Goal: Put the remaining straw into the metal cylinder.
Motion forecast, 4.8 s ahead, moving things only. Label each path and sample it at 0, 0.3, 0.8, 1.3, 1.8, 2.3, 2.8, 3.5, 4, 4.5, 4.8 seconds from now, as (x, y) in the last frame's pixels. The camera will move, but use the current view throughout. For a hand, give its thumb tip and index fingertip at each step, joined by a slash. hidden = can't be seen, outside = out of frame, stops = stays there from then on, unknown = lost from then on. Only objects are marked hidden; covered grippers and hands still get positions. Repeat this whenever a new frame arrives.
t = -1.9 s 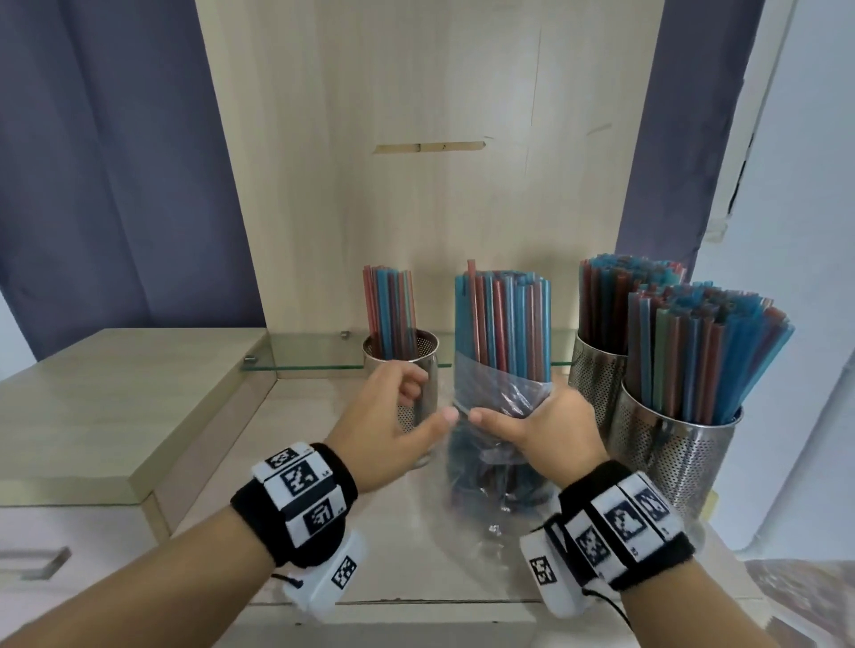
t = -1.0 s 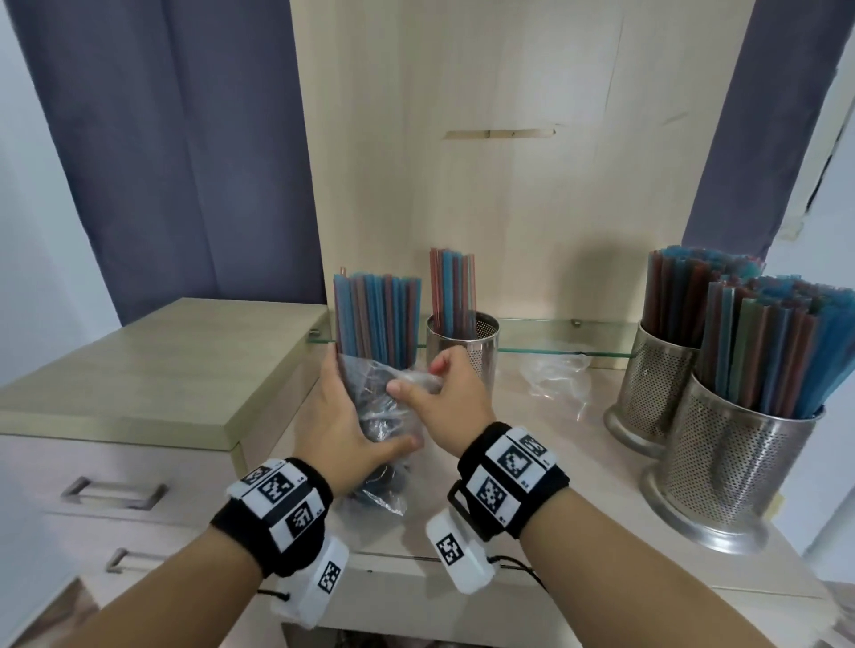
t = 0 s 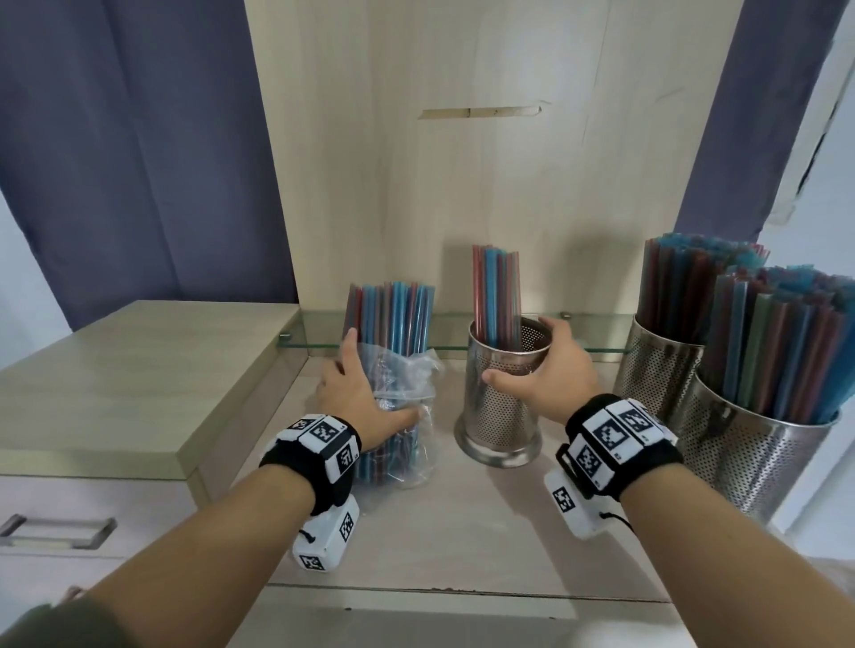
bunch of mostly blue straws: hidden hidden hidden (421, 325) (425, 313) (418, 311) (403, 304) (443, 263) (535, 184) (544, 252) (527, 293)
left hand: (424, 412)/(345, 329) (433, 396)/(346, 331) (421, 396)/(338, 340) (421, 394)/(335, 339) (424, 398)/(329, 344) (428, 402)/(332, 343) (420, 400)/(332, 343) stops
right hand: (485, 376)/(533, 319) (493, 377)/(559, 311) (399, 320)/(420, 332) (402, 308)/(427, 324) (410, 275)/(425, 285) (380, 290)/(397, 292) (356, 296)/(375, 311) (431, 218)/(436, 235) (523, 103)/(533, 123) (516, 206)/(525, 223) (502, 262)/(504, 277)

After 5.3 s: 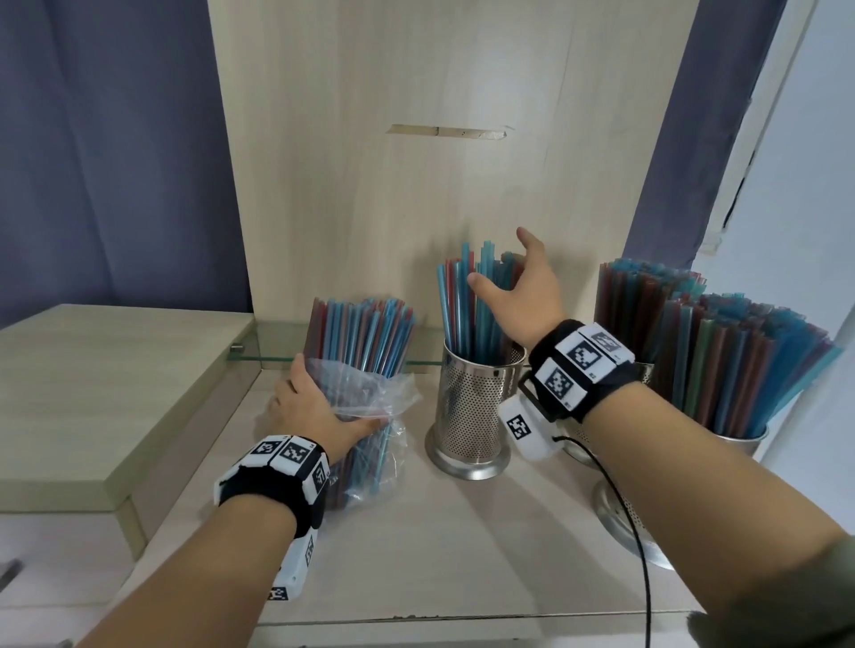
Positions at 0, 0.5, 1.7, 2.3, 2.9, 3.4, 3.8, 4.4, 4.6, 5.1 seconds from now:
clear plastic bag of straws: (362, 402) (361, 406) (359, 428) (359, 434) (352, 404) (352, 398) (345, 419) stops
bunch of mostly red straws: hidden hidden hidden hidden hidden hidden hidden (301, 334) (296, 320) (313, 235)
left hand: (385, 420)/(295, 356) (386, 421)/(295, 355) (385, 367)/(321, 299) (390, 391)/(301, 310) (366, 350)/(268, 277) (363, 326)/(275, 300) (338, 318)/(293, 341) (322, 281)/(299, 298) (309, 254)/(304, 276) (320, 114)/(314, 122)
right hand: (471, 274)/(521, 228) (470, 373)/(539, 313) (446, 389)/(506, 328) stops

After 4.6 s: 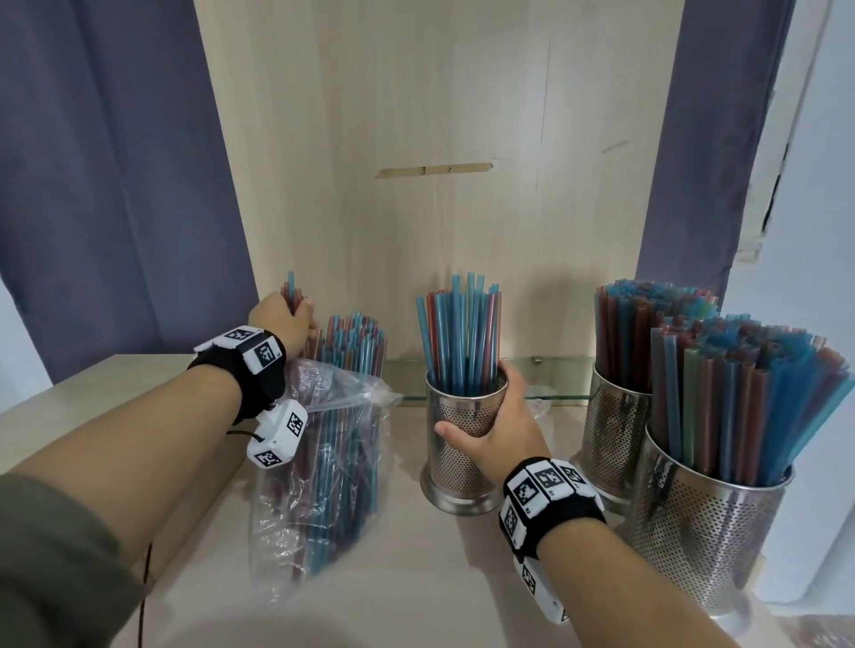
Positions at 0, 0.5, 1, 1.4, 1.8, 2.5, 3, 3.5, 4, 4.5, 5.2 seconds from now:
bunch of mostly red straws: (299, 361) (296, 284) (369, 198) (431, 297) (449, 345) (442, 356) hidden hidden hidden hidden hidden
bunch of blue and red straws: hidden hidden hidden hidden hidden hidden hidden hidden (314, 364) (309, 335) (284, 272)
left hand: (307, 298)/(306, 319) (293, 175)/(290, 182) (325, 22)/(327, 76) (417, 179)/(409, 205) (474, 293)/(449, 301) (381, 260)/(340, 252) (358, 361)/(297, 367) (339, 379)/(304, 397) (326, 339)/(301, 358) (317, 283)/(302, 308) (258, 157)/(258, 177)

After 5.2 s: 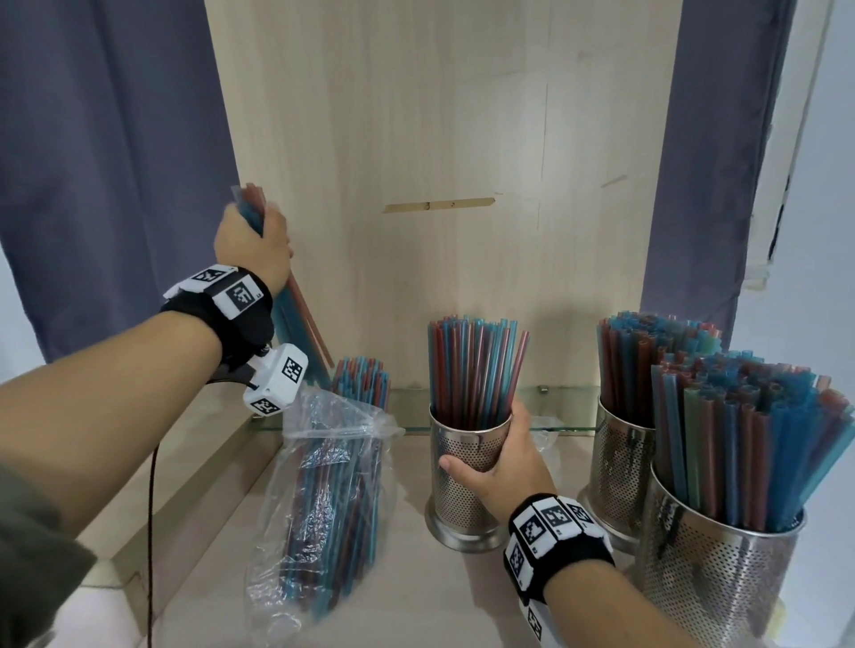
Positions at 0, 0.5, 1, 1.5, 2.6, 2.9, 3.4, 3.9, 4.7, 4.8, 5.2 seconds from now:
bunch of blue and red straws: (291, 307) (343, 228) (436, 315) (447, 380) (442, 387) (442, 387) hidden hidden hidden hidden hidden
bunch of blue and red straws: hidden hidden hidden hidden hidden hidden hidden hidden (319, 411) (316, 403) (297, 374)
left hand: (270, 200)/(269, 217) (281, 99)/(294, 126) (409, 192)/(404, 216) (453, 293)/(440, 301) (420, 311)/(384, 282) (336, 336)/(328, 358) (372, 407)/(288, 402) (365, 427)/(331, 422) (347, 407)/(321, 414) (337, 390)/(312, 400) (312, 325)/(323, 334)

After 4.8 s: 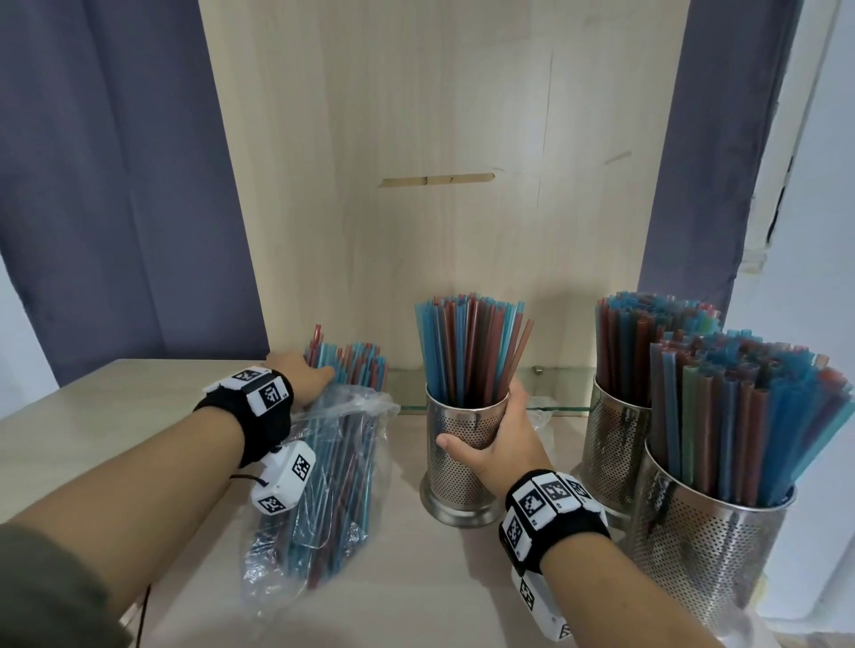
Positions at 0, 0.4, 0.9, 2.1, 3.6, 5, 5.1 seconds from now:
bunch of blue and red straws: (310, 381) (290, 352) (219, 210) (320, 392) (350, 247) (452, 354) (452, 354)
left hand: (331, 368)/(306, 378) (306, 302)/(317, 311) (159, 113)/(165, 121) (356, 381)/(341, 387) (325, 125)/(328, 170) (375, 338)/(335, 309) (361, 396)/(311, 343)

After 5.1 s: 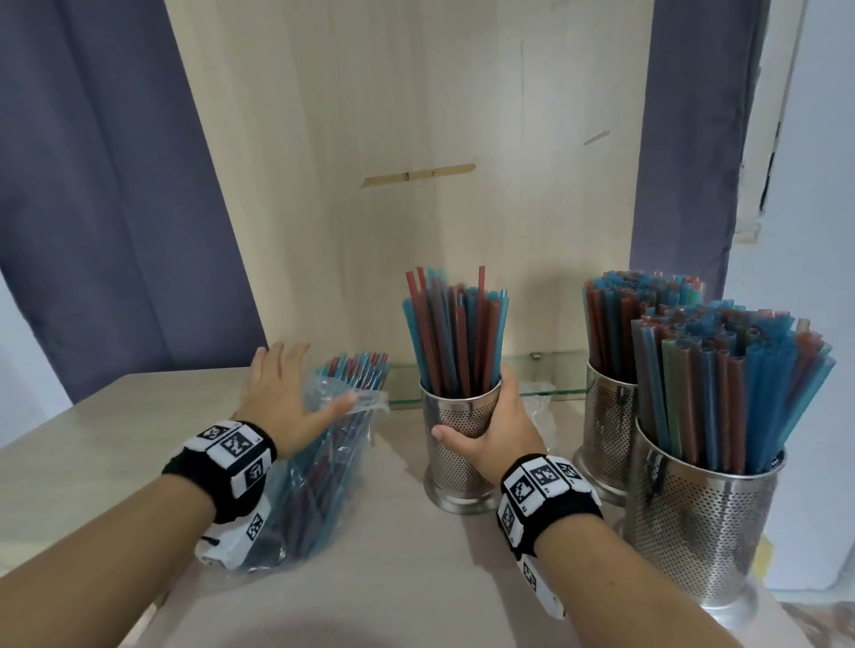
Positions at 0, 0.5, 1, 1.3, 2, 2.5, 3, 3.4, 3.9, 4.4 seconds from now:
clear plastic bag of straws: (315, 470) (329, 459) (325, 459) (310, 436) (328, 464) (333, 477) (345, 478) (339, 472) (334, 460) (336, 462)
perforated metal cylinder: (461, 444) (450, 444) (458, 446) (420, 430) stops
left hand: (355, 393)/(306, 345) (363, 468)/(296, 402) (352, 471)/(311, 413) (333, 439)/(283, 384) (381, 455)/(309, 389) (389, 476)/(319, 404) (384, 481)/(329, 426) (382, 488)/(326, 417) (364, 486)/(306, 416) (372, 491)/(321, 408)
right hand: (433, 433)/(487, 364) (439, 429)/(492, 368) (455, 432)/(508, 398) (397, 446)/(435, 461) (360, 384)/(399, 343) (357, 374)/(370, 359) (348, 395)/(382, 393) (363, 380)/(377, 395) (369, 349)/(363, 365) (349, 378)/(371, 377)

